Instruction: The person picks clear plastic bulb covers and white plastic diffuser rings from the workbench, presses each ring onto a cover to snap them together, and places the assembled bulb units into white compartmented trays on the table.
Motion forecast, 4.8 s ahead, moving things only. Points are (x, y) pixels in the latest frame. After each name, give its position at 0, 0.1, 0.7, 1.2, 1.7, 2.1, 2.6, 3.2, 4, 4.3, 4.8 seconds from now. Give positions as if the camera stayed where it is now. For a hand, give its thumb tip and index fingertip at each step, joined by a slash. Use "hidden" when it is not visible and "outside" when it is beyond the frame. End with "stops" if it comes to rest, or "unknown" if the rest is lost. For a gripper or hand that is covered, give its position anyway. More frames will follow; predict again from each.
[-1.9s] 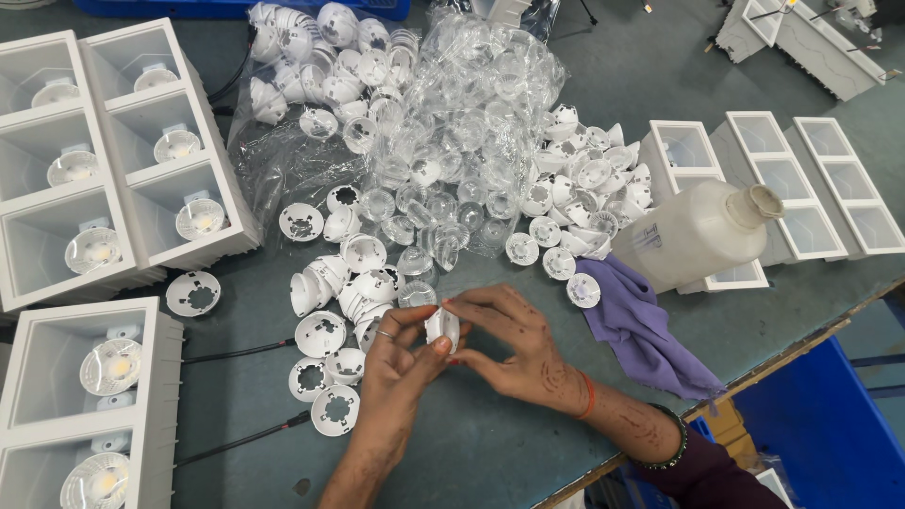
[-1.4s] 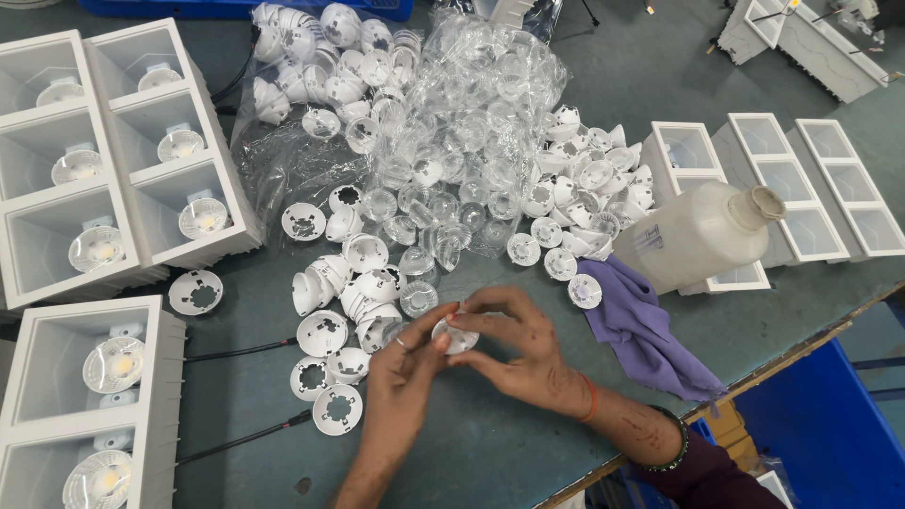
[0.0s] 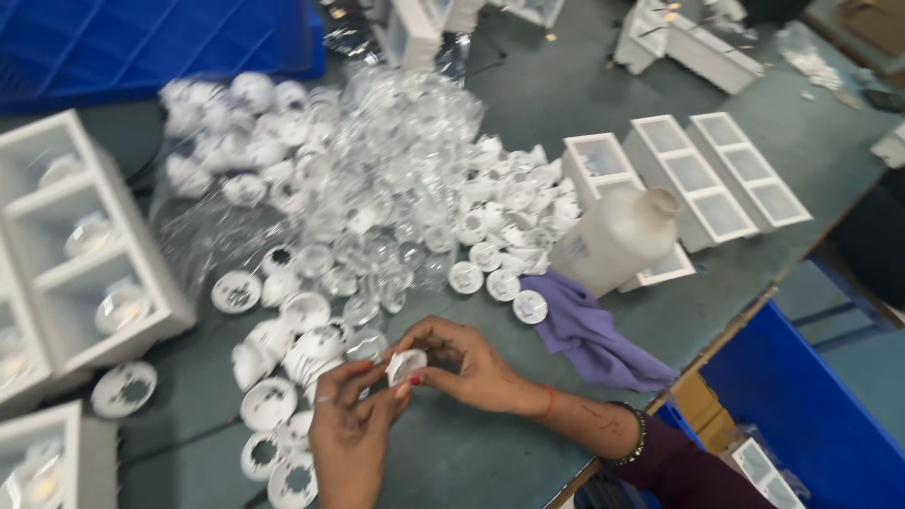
white cup with clear lens fitted: (407, 369) (412, 358) (516, 246) (509, 247) (509, 235) (529, 225) (491, 261) (494, 269) hidden hidden hidden
white slotted plastic cup: (320, 346) (320, 346) (320, 346) (320, 346) (320, 346) (320, 346) (320, 346) (320, 346) (317, 355) (315, 358) (374, 364)
clear plastic lens: (365, 346) (365, 346) (365, 346) (365, 346) (365, 346) (365, 346) (365, 346) (365, 346) (365, 346) (405, 365) (416, 355)
left hand: (395, 391)/(367, 364) (391, 393)/(359, 363) (413, 403)/(413, 394) (422, 412)/(423, 406) (422, 411)/(423, 406) (427, 412)/(429, 403) (429, 409)/(431, 401) (428, 415)/(430, 405) (338, 367)/(323, 333) (333, 365)/(311, 351) (372, 378)/(367, 342)
right hand: (414, 377)/(395, 347) (417, 360)/(404, 336) (507, 238)/(509, 230) (495, 248)/(498, 233) (517, 226)/(498, 212) (531, 221)/(520, 203) (478, 261)/(479, 231) (481, 261)/(483, 240) (413, 374)/(367, 358) (413, 387)/(393, 351) (421, 384)/(400, 332)

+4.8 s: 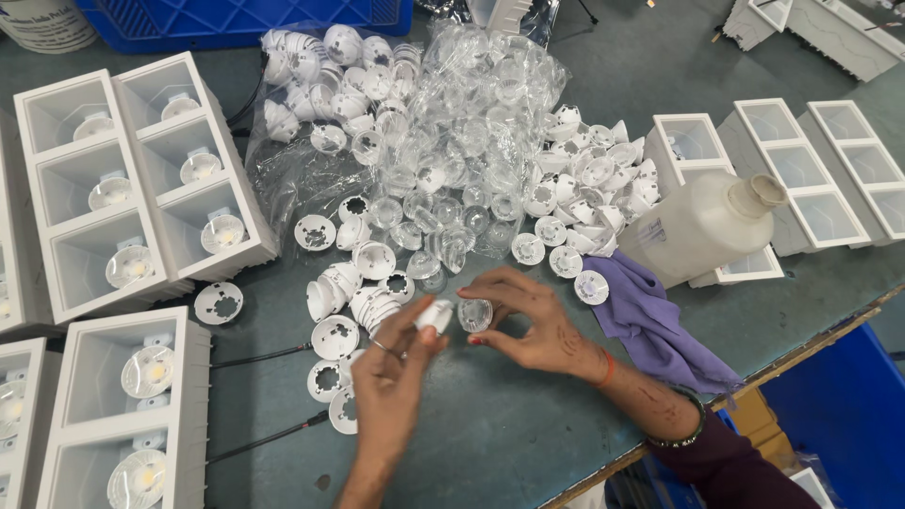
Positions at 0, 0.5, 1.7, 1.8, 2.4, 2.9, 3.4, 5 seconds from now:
white slotted plastic cup: (434, 317) (446, 332) (460, 333) (462, 335) (466, 336) (463, 334) (455, 339) hidden
clear plastic lens: (475, 314) (486, 319) (470, 340) (470, 341) (469, 336) (463, 332) (458, 338) hidden
left hand: (430, 330)/(428, 297) (431, 338)/(438, 308) (439, 341)/(443, 315) (440, 341)/(444, 315) (444, 346)/(457, 313) (460, 355)/(455, 309) (443, 357)/(441, 316) unknown
right hand: (473, 344)/(459, 293) (486, 345)/(481, 291) (477, 372)/(480, 331) (478, 375)/(482, 333) (477, 369)/(480, 330) (477, 362)/(473, 333) (497, 355)/(477, 347) unknown

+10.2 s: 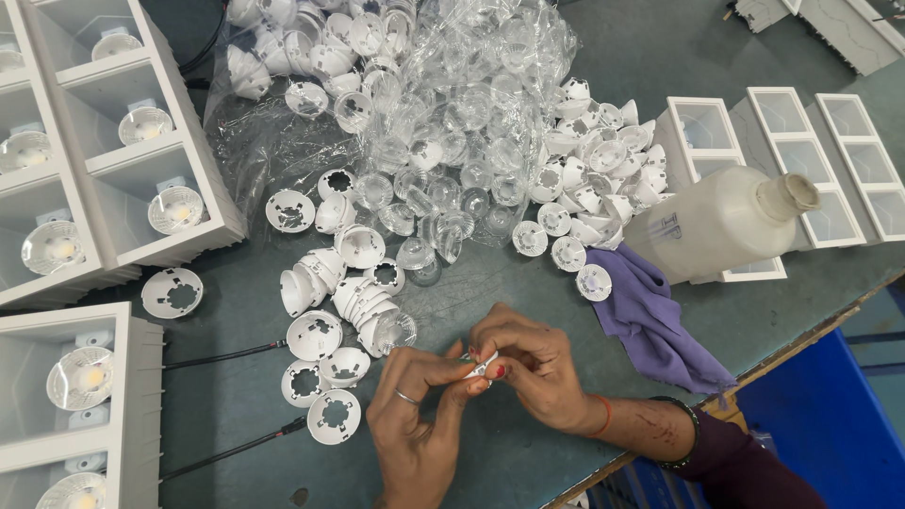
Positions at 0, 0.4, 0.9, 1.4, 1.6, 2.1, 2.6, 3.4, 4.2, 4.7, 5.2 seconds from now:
white slotted plastic cup: (481, 368) (468, 332) (451, 327) (456, 345) (456, 346) (446, 333) (453, 328) (449, 343) (442, 336) (449, 327) (450, 328)
clear plastic lens: hidden (466, 328) (455, 326) (461, 344) (460, 345) (452, 330) (458, 328) (455, 346) (445, 338) (453, 328) (455, 330)
left hand: (481, 376)/(467, 366) (452, 348)/(450, 319) (456, 347)/(446, 301) (471, 364)/(456, 317) (469, 363)/(455, 316) (450, 349)/(440, 305) (452, 343)/(445, 301) (434, 338)/(448, 310) (417, 321)/(445, 314) (427, 317)/(446, 293) (430, 326)/(445, 296)
right hand: (492, 368)/(479, 361) (479, 349)/(484, 334) (471, 346)/(454, 304) (474, 350)/(457, 312) (478, 351)/(459, 311) (472, 344)/(449, 298) (465, 358)/(449, 310) (450, 369)/(452, 323) (447, 366)/(446, 332) (449, 357)/(445, 303) (461, 359)/(454, 301)

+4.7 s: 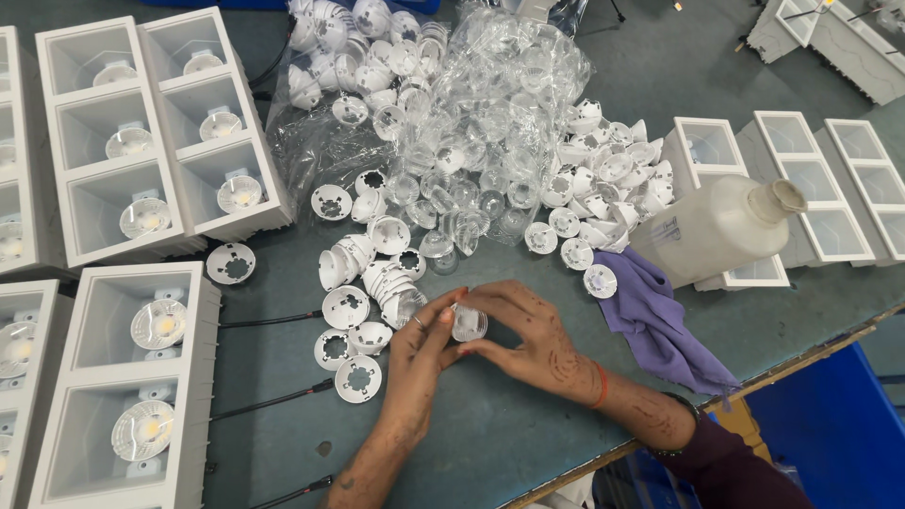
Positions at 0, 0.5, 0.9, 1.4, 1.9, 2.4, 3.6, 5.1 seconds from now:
right hand: (465, 350)/(463, 298) (475, 352)/(471, 296) (476, 348)/(480, 293) (473, 347)/(479, 305) (474, 353)/(476, 317) (472, 354)/(476, 317) (475, 345)/(473, 296) (472, 346)/(472, 301)

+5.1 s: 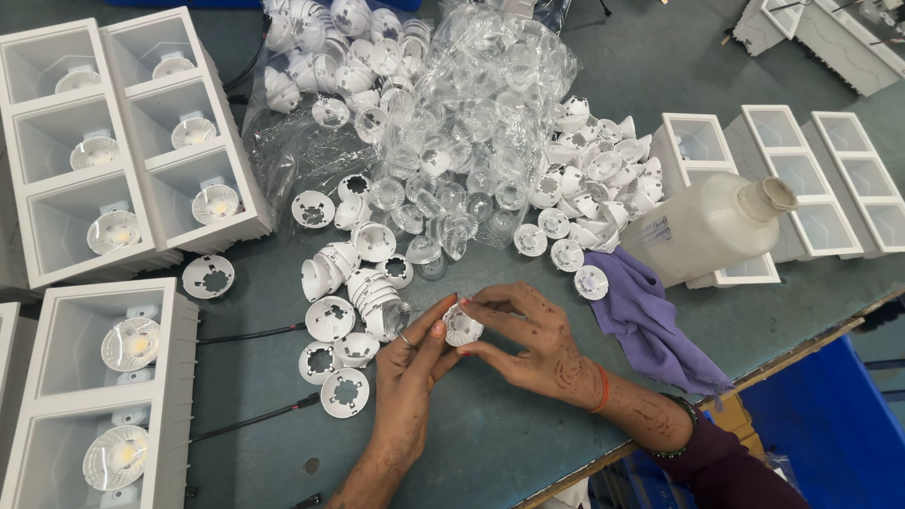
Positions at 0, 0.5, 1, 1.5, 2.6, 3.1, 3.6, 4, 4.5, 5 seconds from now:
white slotted plastic cup: (461, 325) (462, 330) (466, 335) (456, 328) (448, 322) (488, 254) hidden hidden hidden hidden
clear plastic lens: (462, 325) (462, 330) (466, 335) (456, 328) (448, 320) (489, 251) hidden hidden hidden hidden
clear plastic lens: (454, 243) (454, 243) (454, 243) (454, 243) (454, 243) (454, 243) (454, 243) (454, 243) (469, 273) (484, 270)
left hand: (437, 325)/(453, 302) (440, 326)/(454, 303) (457, 339)/(468, 310) (446, 330)/(453, 303) (422, 322)/(455, 328) (414, 329)/(446, 336) (451, 336)/(468, 336) (355, 300)/(358, 271) (404, 329)/(393, 296) (389, 354)/(394, 288)
right hand: (463, 351)/(462, 305) (464, 359)/(463, 311) (463, 382)/(464, 287) (465, 340)/(440, 287) (465, 341)/(445, 315) (498, 255)/(490, 241) (530, 233)/(518, 216) (480, 268)/(455, 229) (479, 279)/(467, 253) (480, 277)/(472, 250)

